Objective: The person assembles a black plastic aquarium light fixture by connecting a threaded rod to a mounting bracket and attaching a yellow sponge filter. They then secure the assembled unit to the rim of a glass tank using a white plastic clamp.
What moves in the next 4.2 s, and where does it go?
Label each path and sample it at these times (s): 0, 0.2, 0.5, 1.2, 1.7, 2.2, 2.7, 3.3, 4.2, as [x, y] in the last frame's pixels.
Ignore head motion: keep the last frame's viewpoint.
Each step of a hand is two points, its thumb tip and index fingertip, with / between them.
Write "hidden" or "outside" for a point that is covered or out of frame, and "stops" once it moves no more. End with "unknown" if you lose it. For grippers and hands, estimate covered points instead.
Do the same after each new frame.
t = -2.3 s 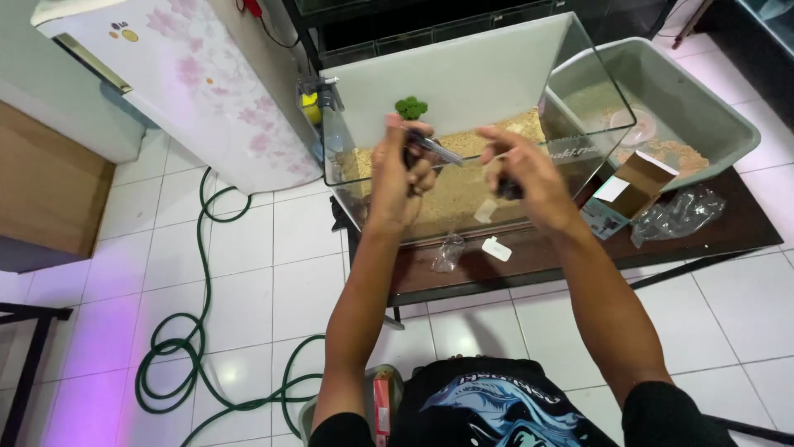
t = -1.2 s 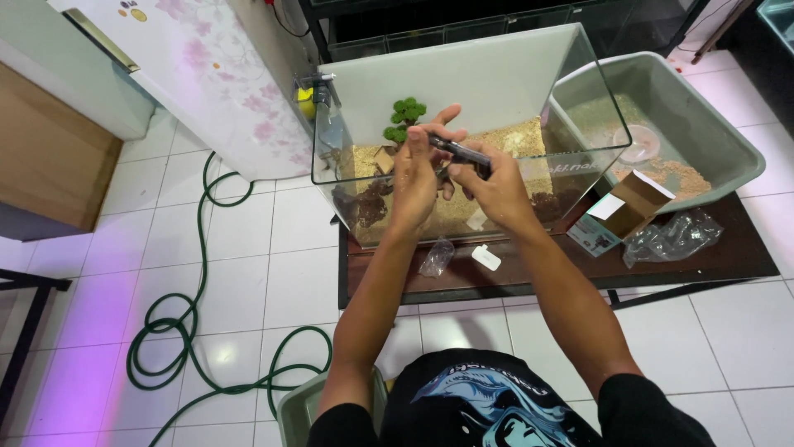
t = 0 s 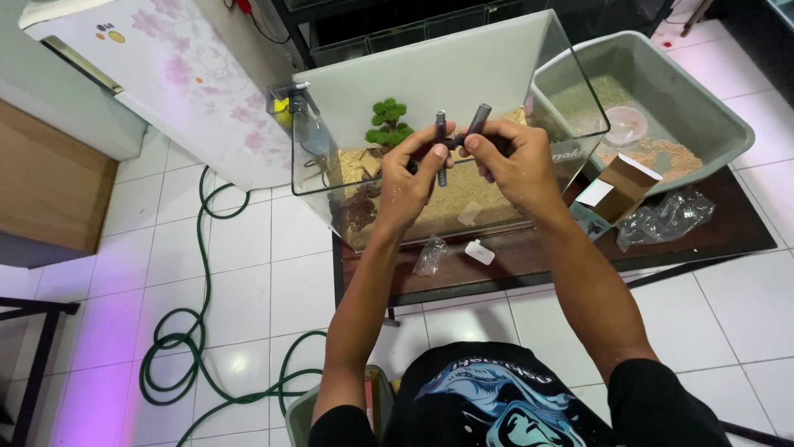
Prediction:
dark plastic skimmer head: [499, 147] [501, 149] [493, 157] [469, 171] [469, 169] [461, 172] [465, 154] [478, 120] [455, 121]
branched grey plastic pipe: [452, 144] [449, 147] [445, 156] [426, 178] [426, 172] [424, 163] [424, 145] [417, 158] [425, 174]
short grey plastic tube: [412, 165] [410, 166] [405, 176] [401, 195] [402, 188] hidden hidden [394, 177] [402, 189]
left hand: [441, 145]/[449, 124] [440, 144]/[447, 126] [442, 157]/[445, 138] [436, 182]/[432, 164] [434, 178]/[436, 163] [454, 166]/[432, 163] [454, 149]/[437, 151] [433, 161]/[428, 161] [446, 180]/[441, 174]
right hand: [466, 135]/[465, 136] [467, 143]/[466, 142] [458, 151]/[459, 146] [438, 173]/[435, 169] [447, 173]/[440, 167] [434, 172]/[434, 171] [439, 154]/[433, 140] [471, 150]/[468, 95] [463, 142]/[418, 113]

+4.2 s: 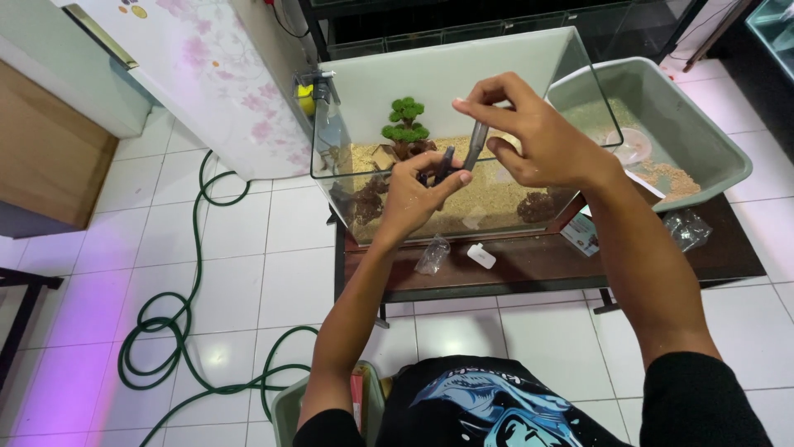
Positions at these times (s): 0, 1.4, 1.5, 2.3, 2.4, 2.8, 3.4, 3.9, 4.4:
dark plastic skimmer head: [486, 114] [441, 171] [439, 165] [435, 159] [450, 162] [474, 145] [491, 137] [439, 137] [437, 114]
branched grey plastic pipe: [448, 165] [424, 197] [423, 192] [426, 194] [430, 193] [448, 181] [467, 176] [420, 168] [412, 151]
short grey plastic tube: [424, 178] [404, 218] [405, 215] [395, 209] [398, 210] [405, 213] [392, 176] [323, 164] [372, 166]
left hand: [469, 172]/[463, 167] [430, 204]/[428, 179] [430, 199]/[428, 178] [431, 197]/[423, 183] [437, 197]/[425, 182] [408, 218]/[384, 170] [392, 180]/[372, 155] [320, 167]/[302, 147] [372, 170]/[369, 149]
right hand: [490, 136]/[454, 102] [441, 208]/[438, 185] [435, 205]/[435, 190] [438, 195]/[432, 182] [438, 195]/[434, 182] [458, 175]/[455, 167] [474, 166]/[472, 160] [425, 167]/[424, 158] [415, 147]/[417, 137]

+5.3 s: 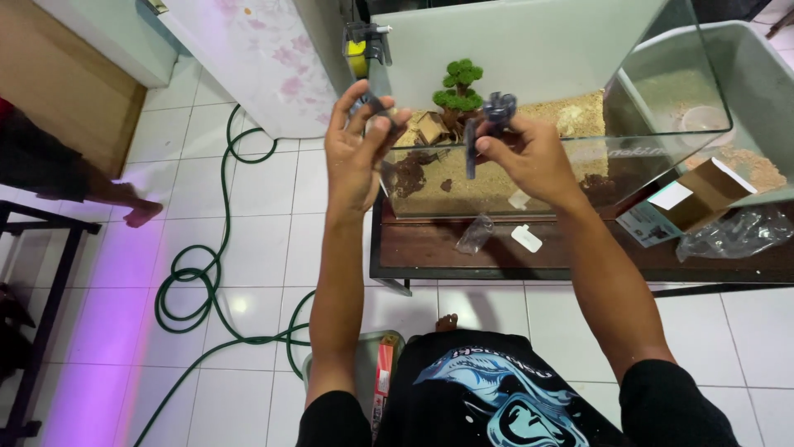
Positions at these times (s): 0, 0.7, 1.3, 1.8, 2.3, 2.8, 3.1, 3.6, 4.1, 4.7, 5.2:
dark plastic skimmer head: [499, 108] [455, 131] [489, 151] [524, 151] [560, 128] [549, 123] [534, 119] [547, 106] [551, 104] [552, 98] [558, 69]
branched grey plastic pipe: [471, 148] [444, 169] [480, 192] [516, 198] [544, 183] [533, 170] [521, 164] [526, 155] [534, 158] [542, 136] [544, 106]
short grey plastic tube: [378, 109] [426, 122] [461, 147] [493, 145] [530, 124] [514, 115] [498, 107] [479, 129] [499, 134] [504, 127] [516, 119]
left hand: [387, 120]/[367, 87] [433, 136]/[415, 94] [470, 159]/[447, 122] [500, 164]/[475, 128] [542, 146]/[519, 99] [526, 131]/[501, 83] [507, 125]/[487, 78] [480, 134]/[482, 100] [533, 134]/[531, 120] [538, 117]/[538, 109] [561, 111]/[551, 89]
right hand: [479, 143]/[475, 136] [442, 160]/[456, 159] [478, 186]/[485, 180] [513, 179]/[510, 176] [557, 152]/[538, 155] [551, 151]/[531, 153] [538, 146]/[520, 148] [550, 134]/[526, 136] [562, 133]/[522, 131] [531, 147]/[526, 128] [547, 114]/[520, 139]

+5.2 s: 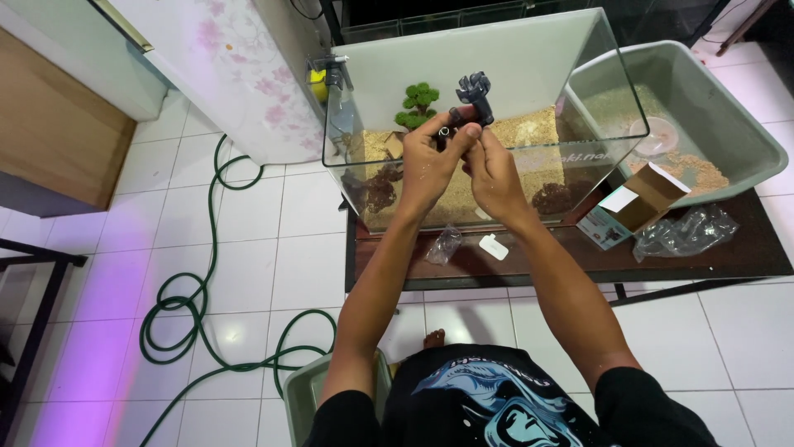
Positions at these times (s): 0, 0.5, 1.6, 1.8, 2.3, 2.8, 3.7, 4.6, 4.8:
dark plastic skimmer head: [474, 88] [476, 80] [450, 90] [451, 84] [448, 72] [445, 64] [438, 45] [416, 37] [427, 30]
branched grey plastic pipe: [466, 120] [469, 118] [445, 127] [445, 123] [455, 120] [453, 117] [455, 103] [429, 91] [436, 83]
short grey plastic tube: [444, 133] [442, 133] [423, 146] [426, 142] [426, 131] [418, 121] [470, 136] [451, 154] [454, 149]
left hand: [480, 124]/[472, 105] [480, 115]/[478, 100] [445, 119]/[455, 120] [450, 115]/[456, 111] [452, 101]/[466, 100] [449, 97]/[473, 109] [442, 71]/[456, 73] [416, 65]/[439, 79] [423, 56]/[441, 71]
right hand: [469, 127]/[451, 150] [470, 132]/[458, 151] [446, 133]/[450, 173] [449, 135]/[457, 168] [444, 155]/[436, 154] [436, 149]/[436, 135] [472, 147]/[473, 139] [455, 157]/[447, 167] [457, 144]/[451, 169]

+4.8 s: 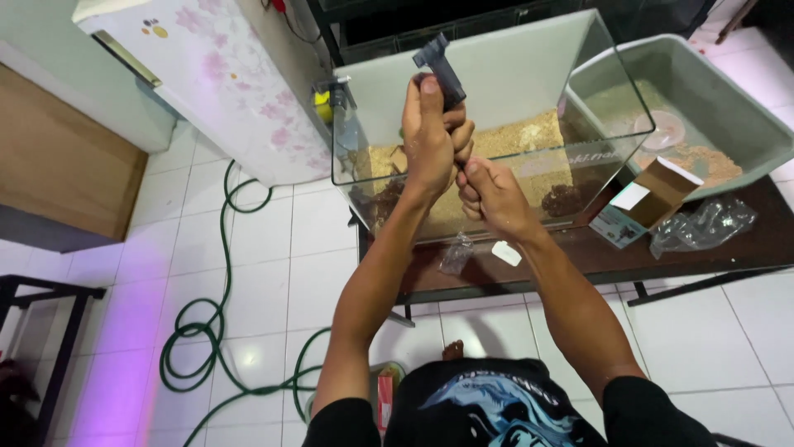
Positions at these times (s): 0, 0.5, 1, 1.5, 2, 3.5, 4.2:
dark plastic skimmer head: [432, 53] [415, 39] [428, 52] [453, 51] [508, 57] [412, 78] [382, 65]
branched grey plastic pipe: [444, 103] [440, 96] [448, 111] [473, 106] [521, 117] [405, 130] [376, 111]
short grey plastic tube: [465, 165] [477, 137] [475, 142] [504, 144] [528, 141] [412, 150] [379, 133]
left hand: [431, 79]/[449, 91] [423, 74]/[436, 75] [436, 90]/[444, 90] [466, 88]/[473, 87] [517, 94]/[527, 90] [398, 94]/[411, 98] [377, 85]/[370, 83]
right hand: [468, 160]/[464, 185] [495, 149]/[479, 136] [488, 151]/[476, 135] [492, 141]/[494, 126] [526, 142]/[525, 139] [406, 115]/[409, 81] [371, 99]/[379, 87]

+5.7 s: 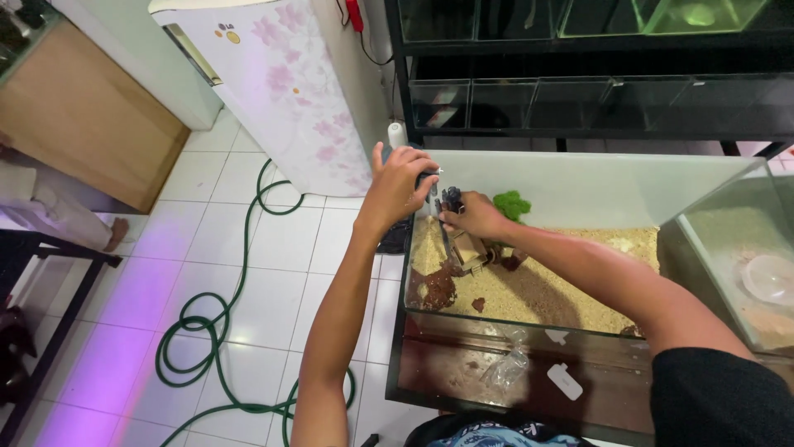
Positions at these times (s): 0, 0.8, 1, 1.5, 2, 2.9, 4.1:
dark plastic skimmer head: [452, 199] [450, 196] [446, 196] [445, 194] [455, 179] [617, 306] [616, 338]
branched grey plastic pipe: [439, 221] [438, 220] [435, 222] [435, 222] [434, 208] [582, 359] [596, 402]
short grey plastic tube: [447, 245] [439, 234] [437, 236] [437, 237] [434, 233] [586, 400] [604, 444]
hang-on filter with yellow sponge: [421, 180] [419, 180] [412, 185] [408, 183] [401, 176] [526, 326] [533, 345]
left hand: [436, 179]/[437, 171] [439, 198]/[441, 172] [425, 220]/[432, 169] [421, 209]/[426, 163] [418, 212]/[426, 140] [570, 333]/[586, 264] [590, 350]/[598, 280]
right hand: [436, 224]/[444, 224] [430, 217]/[439, 216] [433, 215]/[439, 216] [431, 216]/[436, 216] [434, 202]/[434, 204] [594, 326]/[585, 321] [593, 357]/[581, 354]

